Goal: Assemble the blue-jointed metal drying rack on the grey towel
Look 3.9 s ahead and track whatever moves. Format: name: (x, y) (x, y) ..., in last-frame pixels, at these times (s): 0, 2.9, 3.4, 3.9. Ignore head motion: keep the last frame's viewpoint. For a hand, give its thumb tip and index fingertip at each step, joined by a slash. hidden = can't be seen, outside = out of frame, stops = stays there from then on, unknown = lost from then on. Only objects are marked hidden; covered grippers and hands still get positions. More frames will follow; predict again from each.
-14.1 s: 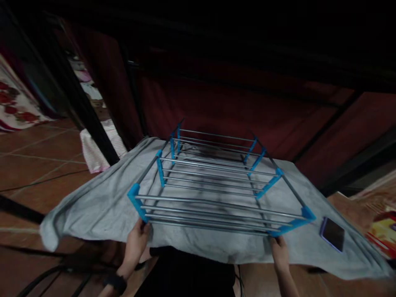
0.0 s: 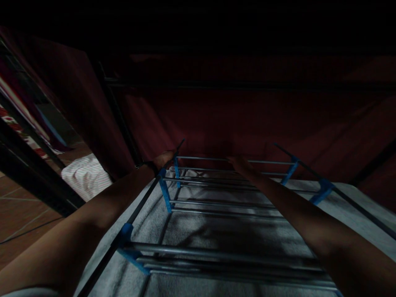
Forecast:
metal rack with blue joints: (238, 219) (249, 234) (249, 237) (250, 240)
right hand: (229, 162)/(224, 160) (321, 189)/(320, 190) (319, 189)/(317, 189) (319, 185)/(317, 187)

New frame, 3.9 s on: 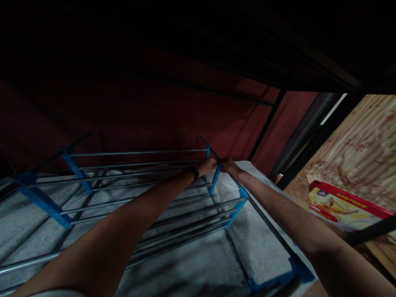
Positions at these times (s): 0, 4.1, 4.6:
metal rack with blue joints: (166, 223) (144, 229) (148, 226)
right hand: (215, 165)/(215, 166) (330, 262)/(320, 253) (270, 295)/(264, 283)

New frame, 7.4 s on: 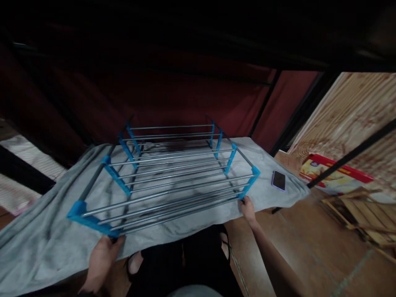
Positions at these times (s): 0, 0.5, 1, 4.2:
left hand: (122, 237)/(114, 246) (56, 217)/(67, 214) (70, 202)/(96, 201) unknown

